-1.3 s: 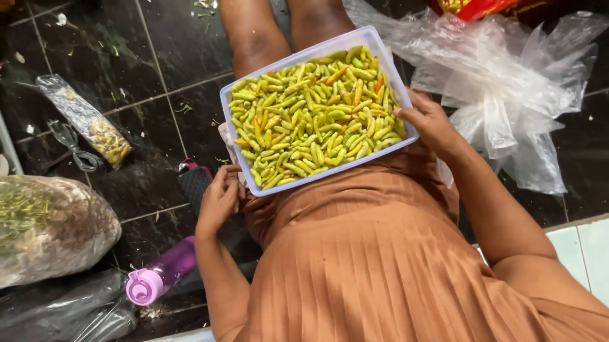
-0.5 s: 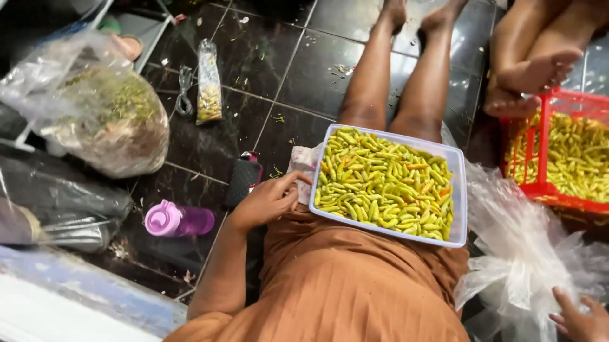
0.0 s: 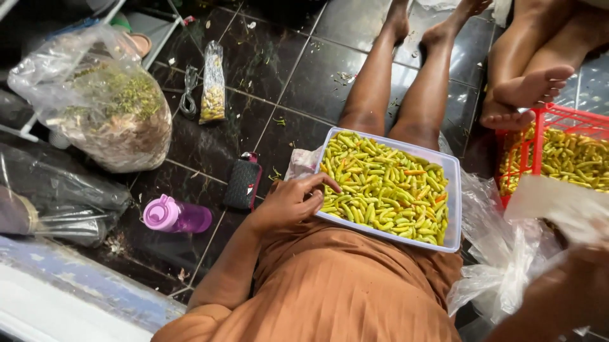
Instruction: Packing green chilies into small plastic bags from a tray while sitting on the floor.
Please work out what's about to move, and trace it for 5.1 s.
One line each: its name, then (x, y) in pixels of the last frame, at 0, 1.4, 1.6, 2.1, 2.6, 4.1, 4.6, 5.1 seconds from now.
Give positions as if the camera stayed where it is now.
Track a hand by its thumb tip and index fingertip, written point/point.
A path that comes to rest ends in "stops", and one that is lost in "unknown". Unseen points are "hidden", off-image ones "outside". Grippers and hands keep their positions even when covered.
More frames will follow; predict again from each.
small clear plastic bag: (559, 204) (393, 156) (388, 159) (399, 156) (344, 161) (366, 167) (366, 158) (361, 148)
left hand: (320, 195)/(338, 194) (345, 213)/(353, 207) (340, 206)/(337, 213) (348, 214)/(359, 192) (333, 221)/(336, 216) (345, 230)/(342, 226) (347, 226)/(347, 221) (354, 184)/(361, 170)
right hand: (571, 238)/(570, 242) (354, 214)/(345, 200) (358, 218)/(356, 198) (359, 211)/(355, 192) (369, 205)/(367, 197) (387, 211)/(385, 187) (361, 198)/(358, 191) (373, 177)/(369, 169)

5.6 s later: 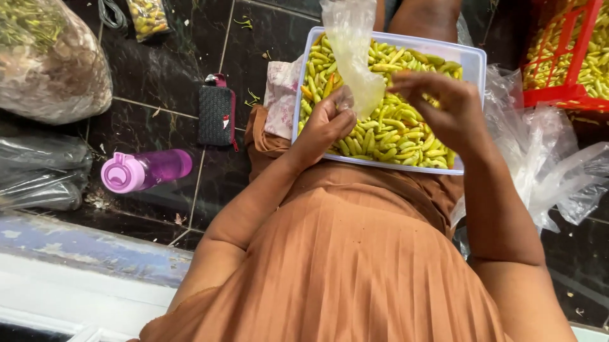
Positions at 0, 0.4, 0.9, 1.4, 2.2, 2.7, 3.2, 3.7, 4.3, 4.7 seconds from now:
small clear plastic bag: (353, 52) (355, 56) (350, 59) (351, 59) (326, 65) (321, 60) (324, 57) (322, 62) (334, 107) (332, 112)
handful of green chilies: hidden hidden hidden hidden hidden hidden (403, 118) (397, 111) (424, 85) (418, 113)
left hand: (357, 112)/(354, 91) (359, 117)/(368, 100) (357, 119)/(362, 108) (362, 125)/(366, 115) (368, 130)/(382, 111) (360, 128)/(376, 112) (356, 126)/(374, 106) (366, 130)/(384, 115) (394, 138)/(397, 143) (393, 142)/(390, 144)
right hand: (395, 98)/(388, 85) (368, 122)/(372, 80) (405, 105)/(401, 84) (406, 120)/(406, 93) (394, 119)/(377, 73) (413, 95)/(405, 68) (403, 135)/(392, 106) (387, 120)/(383, 101) (408, 95)/(408, 84) (405, 122)/(397, 109)

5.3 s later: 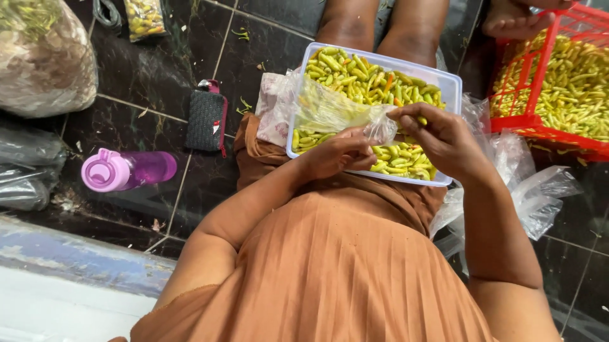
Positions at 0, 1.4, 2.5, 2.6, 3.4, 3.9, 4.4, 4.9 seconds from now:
small clear plastic bag: (338, 112) (317, 109) (322, 107) (319, 107) (322, 108) (315, 102) (326, 106) (335, 114)
handful of green and orange chilies: hidden hidden hidden hidden (421, 116) (395, 112) (396, 117) (412, 125)
left hand: (377, 150)/(370, 151) (363, 146)/(354, 148) (368, 132)/(339, 149) (366, 132)/(337, 150) (354, 145)/(358, 142) (358, 143)/(352, 144) (366, 131)/(345, 142) (370, 138)/(358, 147)
right hand: (406, 117)/(392, 109) (409, 141)/(407, 132) (420, 160)/(416, 150) (455, 130)/(457, 125) (414, 128)/(415, 106) (388, 119)/(384, 105) (390, 133)/(384, 104) (394, 138)/(397, 118)

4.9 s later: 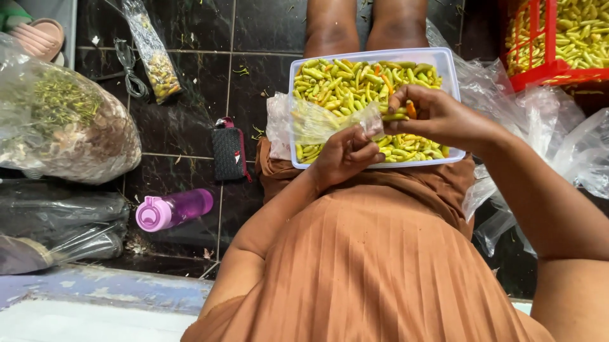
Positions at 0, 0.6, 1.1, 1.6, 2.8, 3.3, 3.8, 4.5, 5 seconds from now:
small clear plastic bag: (325, 122) (345, 120) (391, 121) (374, 112) (376, 120) (374, 121) (358, 123) (370, 118) (370, 121)
handful of green and orange chilies: (400, 112) (412, 114) (413, 105) (389, 109) hidden hidden hidden hidden hidden
handful of green chilies: hidden hidden hidden hidden hidden (446, 82) (393, 119) (394, 118) (385, 128)
left hand: (364, 135)/(355, 146) (365, 140)/(367, 138) (381, 142)/(384, 145) (355, 137)/(356, 136) (348, 137)/(354, 134) (355, 139)/(355, 142) (358, 146)/(357, 147) (360, 144)/(349, 148) (355, 138)/(351, 151)
right hand: (386, 129)/(384, 109) (411, 131)/(397, 114) (415, 119)/(400, 93) (400, 105)/(387, 99) (396, 147)/(394, 123) (440, 108)/(423, 86) (383, 122)/(378, 119) (396, 131)/(398, 118) (396, 130)/(387, 120)

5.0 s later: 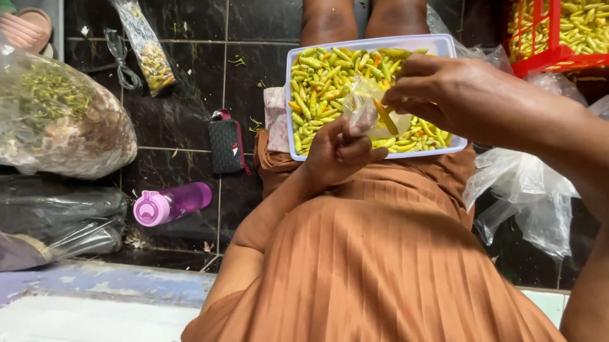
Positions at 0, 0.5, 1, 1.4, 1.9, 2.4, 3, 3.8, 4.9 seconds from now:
small clear plastic bag: (371, 107) (368, 109) (369, 115) (372, 113) (367, 109) (354, 107) (353, 106) (372, 112) (357, 112)
handful of green chilies: hidden hidden hidden hidden (438, 60) (383, 113) (389, 115) hidden hidden
left hand: (356, 126)/(352, 139) (354, 129)/(351, 131) (348, 130)/(345, 134) (355, 127)/(348, 132) (350, 129)/(339, 137) (350, 128)/(336, 138) (349, 130)/(342, 138) (352, 130)/(350, 139) (357, 129)/(345, 144)
right hand: (398, 116)/(388, 106) (383, 131)/(378, 95) (413, 85)/(407, 59) (397, 129)/(382, 83) (424, 79)/(418, 70) (380, 129)/(373, 118) (381, 134)/(378, 122) (412, 96)/(407, 72) (381, 129)/(359, 114)

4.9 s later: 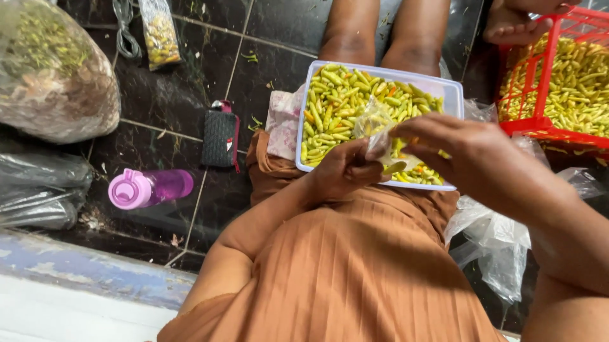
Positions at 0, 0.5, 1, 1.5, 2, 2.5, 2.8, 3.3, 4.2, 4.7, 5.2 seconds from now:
small clear plastic bag: (381, 133) (376, 127) (384, 130) (385, 128) (387, 129) (394, 130) (391, 131) (392, 128) (377, 127) (396, 126) (408, 126)
handful of green chilies: hidden hidden hidden hidden hidden hidden hidden (469, 124) (399, 129) (414, 115) (419, 125)
left hand: (376, 149)/(362, 162) (368, 142)/(364, 155) (368, 137)/(364, 153) (361, 140)/(363, 145) (360, 143)/(362, 146) (365, 143)/(365, 147) (364, 143)/(364, 147) (373, 148)/(360, 155) (370, 144)/(365, 157) (382, 151)/(374, 163) (393, 163)/(390, 162)
right hand: (411, 155)/(392, 136) (399, 141)/(395, 122) (421, 217)/(392, 192) (391, 196)/(379, 185) (434, 178)/(429, 156) (389, 174)/(399, 152) (407, 152)/(405, 133) (450, 138)/(452, 118) (398, 145)/(392, 124) (437, 123)/(431, 114) (450, 117)/(444, 114)

